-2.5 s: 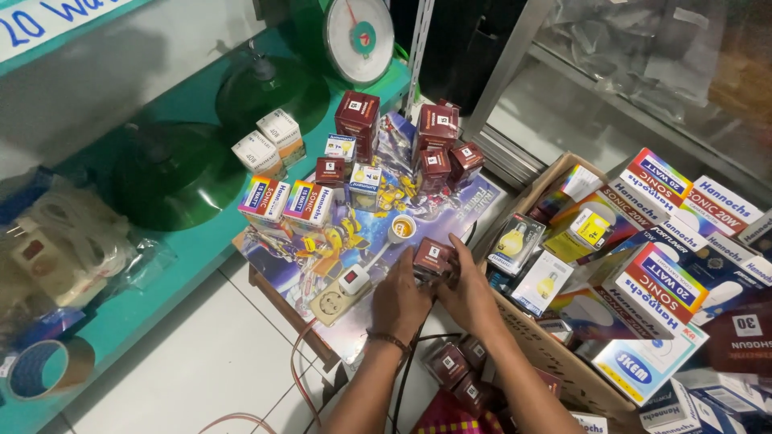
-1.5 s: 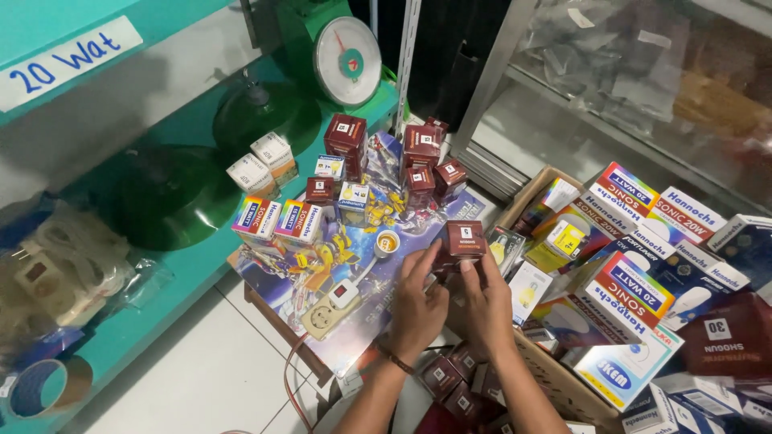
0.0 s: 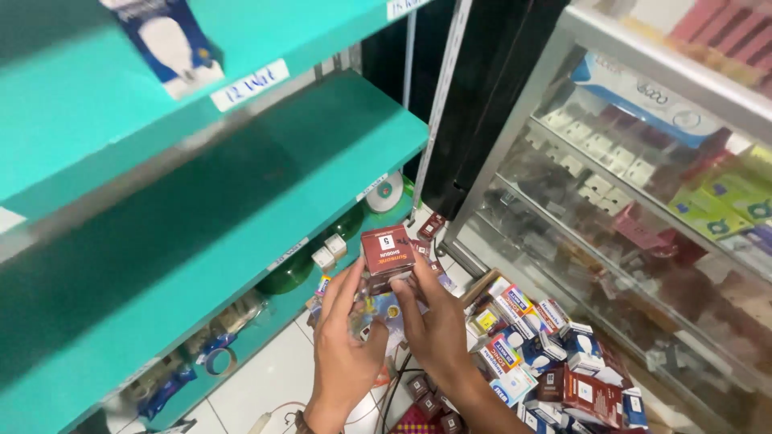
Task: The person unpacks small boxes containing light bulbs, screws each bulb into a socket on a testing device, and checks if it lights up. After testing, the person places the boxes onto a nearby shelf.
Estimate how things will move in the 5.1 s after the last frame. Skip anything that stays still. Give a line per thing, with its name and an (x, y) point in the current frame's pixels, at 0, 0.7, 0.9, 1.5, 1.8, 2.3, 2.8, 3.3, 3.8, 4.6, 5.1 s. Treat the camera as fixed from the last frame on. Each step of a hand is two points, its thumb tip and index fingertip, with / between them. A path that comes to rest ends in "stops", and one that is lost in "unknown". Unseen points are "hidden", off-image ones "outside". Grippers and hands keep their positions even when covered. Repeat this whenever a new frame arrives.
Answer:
maroon 5-watt bulb box: (388, 257) outside outside outside outside outside outside outside outside outside outside
left hand: (376, 320)/(362, 258) outside outside outside outside outside outside outside outside outside outside
right hand: (398, 283)/(398, 247) outside outside outside outside outside outside outside outside outside outside

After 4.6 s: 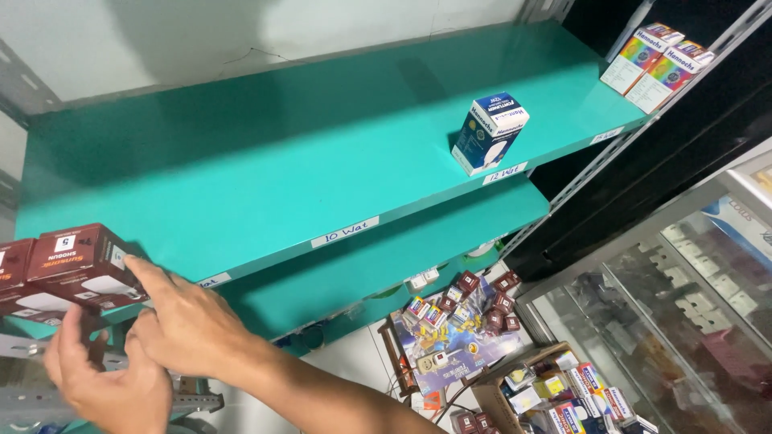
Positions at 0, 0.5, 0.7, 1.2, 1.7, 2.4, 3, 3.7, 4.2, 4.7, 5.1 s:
maroon 5-watt bulb box: (86, 268) (113, 272) (113, 272) hidden hidden hidden hidden hidden hidden hidden hidden
maroon 5-watt bulb box: (493, 321) (493, 321) (493, 321) (493, 321) (493, 321) (500, 320) (499, 323) (506, 371) stops
left hand: (132, 338)/(73, 307) (199, 330)/(170, 323) (283, 331)/(268, 312) (447, 346)/(440, 327) (489, 359)/(489, 348) (487, 381)/(491, 374) (493, 379)/(497, 372) (503, 386)/(497, 363) stops
right hand: (148, 316)/(131, 256) (206, 320)/(186, 270) (295, 326)/(278, 281) (461, 345)/(451, 316) (512, 341)/(508, 333) (490, 329)/(501, 321) (493, 333)/(503, 322) (501, 377)/(515, 363) (508, 383)/(517, 363) (504, 382)/(519, 367) (515, 382)/(517, 369)

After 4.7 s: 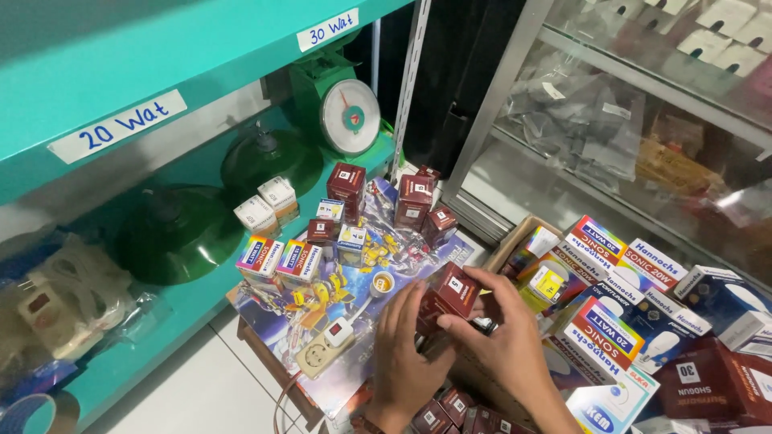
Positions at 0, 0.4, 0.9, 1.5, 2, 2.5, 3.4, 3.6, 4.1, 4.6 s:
maroon 5-watt bulb box: (448, 298) (438, 305) (435, 314) (446, 330) (453, 341) (450, 337) (439, 327) (438, 323) (434, 319) (444, 319)
left hand: (453, 332)/(421, 285) (443, 331)/(413, 280) (425, 333)/(423, 289) (454, 353)/(439, 296) (466, 355)/(450, 309) (471, 357)/(448, 305) (459, 347)/(438, 294) (457, 343)/(435, 292) (463, 337)/(432, 291) (451, 344)/(442, 295)
right hand: (442, 322)/(463, 272) (463, 307)/(459, 278) (455, 331)/(455, 296) (467, 337)/(462, 310) (469, 359)/(467, 316) (507, 336)/(480, 307) (475, 353)/(463, 333) (478, 353)/(459, 336) (460, 356)/(463, 333) (487, 344)/(469, 309)

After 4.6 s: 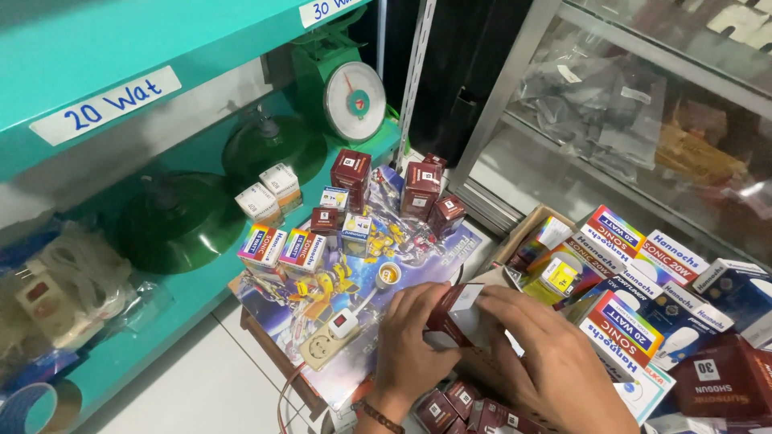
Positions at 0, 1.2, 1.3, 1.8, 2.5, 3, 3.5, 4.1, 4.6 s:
maroon 5-watt bulb box: (456, 317) (458, 331) (448, 330) (420, 298) (407, 317) stops
white LED light bulb: hidden (494, 329) (501, 322) (507, 304) (472, 282) (405, 264) (397, 264) stops
left hand: (459, 340)/(451, 288) (481, 356)/(453, 298) (478, 344)/(444, 296) (425, 315)/(395, 287) (407, 324)/(386, 316) (402, 288)/(380, 262) stops
right hand: (498, 341)/(480, 304) (507, 360)/(495, 313) (521, 349)/(513, 300) (522, 323)/(522, 283) (484, 298)/(475, 260) (416, 272)/(395, 244) (406, 276)/(389, 249) (386, 271)/(402, 245) (395, 277)/(392, 240)

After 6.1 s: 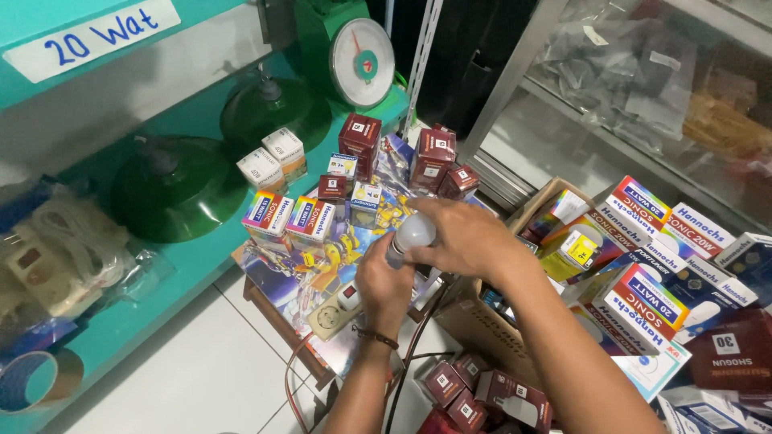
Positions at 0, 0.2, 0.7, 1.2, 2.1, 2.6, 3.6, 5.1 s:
left hand: (411, 255)/(395, 236) (411, 253)/(397, 236) (412, 252)/(398, 237) (406, 262)/(391, 230) (358, 340)/(346, 293) (372, 334)/(347, 290) (378, 338)/(348, 286) (409, 253)/(397, 239)
right hand: (410, 252)/(412, 212) (412, 250)/(416, 217) (407, 258)/(413, 227) (405, 271)/(424, 201) (392, 257)/(404, 240) (389, 258)/(400, 248) (406, 271)/(406, 263) (400, 257)/(433, 215)

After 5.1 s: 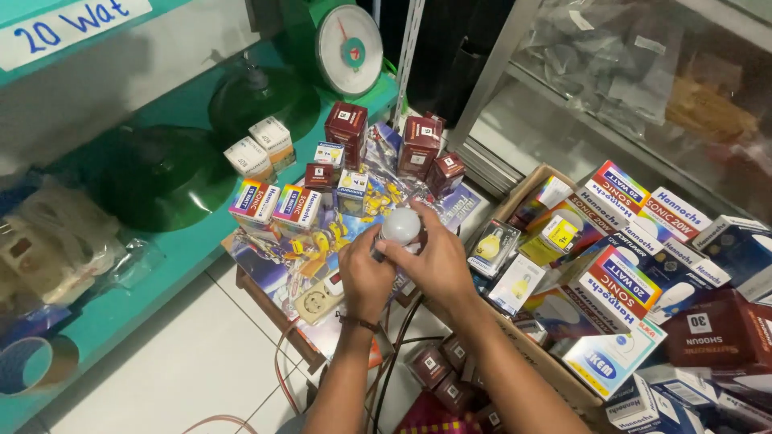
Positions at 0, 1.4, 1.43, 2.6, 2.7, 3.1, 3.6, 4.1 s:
maroon 5-watt bulb box: (402, 279) (402, 279) (402, 279) (402, 279) (402, 279) (402, 279) (401, 257) (409, 259)
white LED light bulb: (401, 227) (393, 223) (392, 224) (389, 224) (392, 222) (414, 208) (431, 226) (428, 236)
left hand: (392, 240)/(380, 227) (391, 242)/(386, 230) (391, 242)/(385, 229) (391, 243)/(377, 225) (386, 239)/(378, 226) (395, 251)/(378, 226) (404, 279)/(390, 255) (416, 278)/(401, 246)
right hand: (378, 243)/(412, 202) (384, 236)/(397, 209) (385, 239)/(392, 208) (388, 242)/(381, 205) (384, 240)/(392, 203) (412, 227)/(411, 188) (423, 244)/(433, 210) (423, 256)/(425, 220)

